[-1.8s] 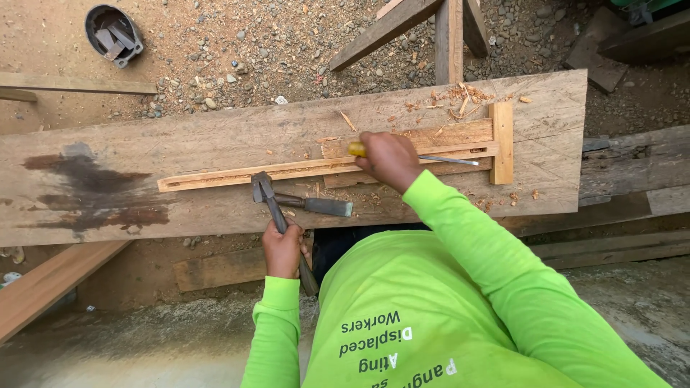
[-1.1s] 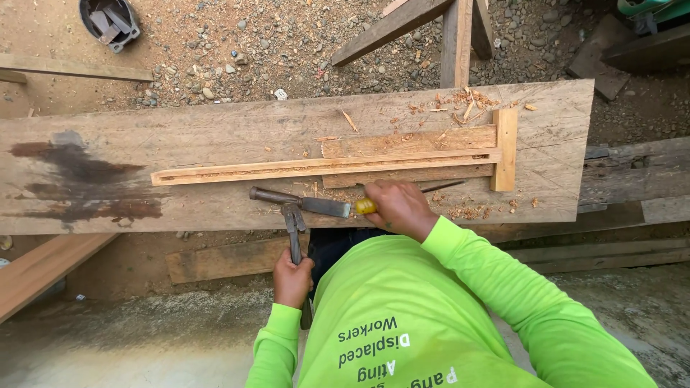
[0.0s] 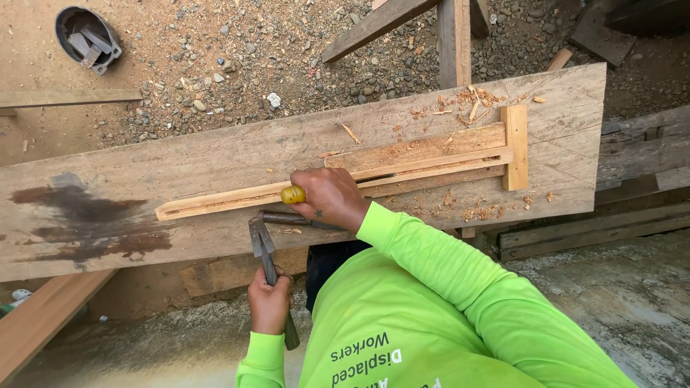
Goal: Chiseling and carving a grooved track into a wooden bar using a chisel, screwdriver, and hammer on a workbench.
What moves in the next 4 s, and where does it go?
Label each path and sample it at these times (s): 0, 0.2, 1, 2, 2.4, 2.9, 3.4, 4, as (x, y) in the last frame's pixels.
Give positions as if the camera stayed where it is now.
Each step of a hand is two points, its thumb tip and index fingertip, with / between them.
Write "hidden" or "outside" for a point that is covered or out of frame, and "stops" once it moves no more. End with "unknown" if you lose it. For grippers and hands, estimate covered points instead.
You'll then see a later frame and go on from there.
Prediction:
claw hammer: (271, 276) (270, 267) (283, 248) (286, 243) (282, 244) (286, 245) (284, 246) (281, 249)
left hand: (287, 277)/(283, 273) (286, 268)/(282, 265) (298, 250)/(293, 246) (296, 244)/(292, 241) (300, 244)/(295, 243) (303, 246)/(298, 244) (301, 249)/(298, 248) (298, 248)/(294, 249)
right hand: (290, 204)/(303, 193) (288, 199)/(303, 188) (296, 199)/(300, 186) (298, 201)/(302, 188) (303, 200)/(304, 189) stops

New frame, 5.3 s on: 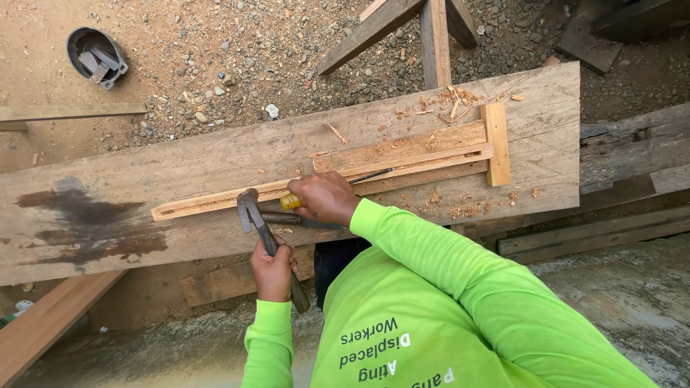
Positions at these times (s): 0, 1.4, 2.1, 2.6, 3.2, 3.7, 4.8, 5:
claw hammer: (270, 246) (286, 247) (285, 260) (303, 284) (292, 299) (261, 293) (260, 289) (242, 285)
yellow-handled screwdriver: (336, 186) (341, 186) (420, 193) (448, 222) (416, 219) (329, 235) (331, 198) (326, 198)
left hand: (287, 246)/(284, 243) (301, 245)/(296, 244) (299, 257)/(295, 256) (316, 284)/(311, 283) (303, 299)/(299, 299) (269, 296)/(265, 295) (273, 294)/(269, 291) (272, 282)/(265, 279)
right hand: (297, 212)/(301, 195) (304, 205)/(305, 193) (377, 195)/(381, 183) (400, 219)/(422, 166) (382, 248)/(379, 228) (300, 266)/(307, 251) (293, 228)/(306, 213) (284, 229)/(296, 211)

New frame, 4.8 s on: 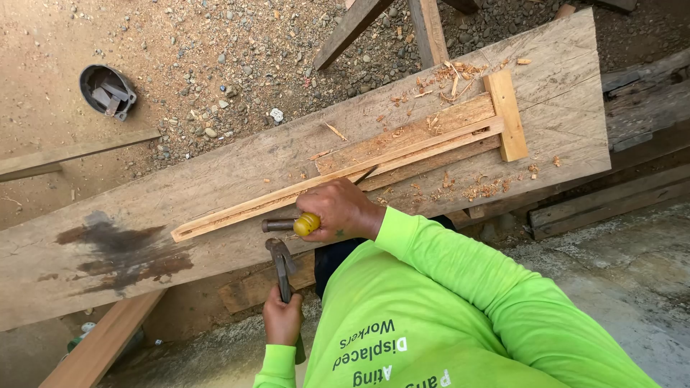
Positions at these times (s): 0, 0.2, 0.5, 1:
claw hammer: (286, 293) (264, 294) (290, 269) (270, 280)
left hand: (299, 297)/(294, 294) (292, 287)/(285, 285) (308, 275)/(302, 267) (297, 278)/(291, 268)
right hand: (303, 233)/(314, 217) (295, 235)/(304, 216) stops

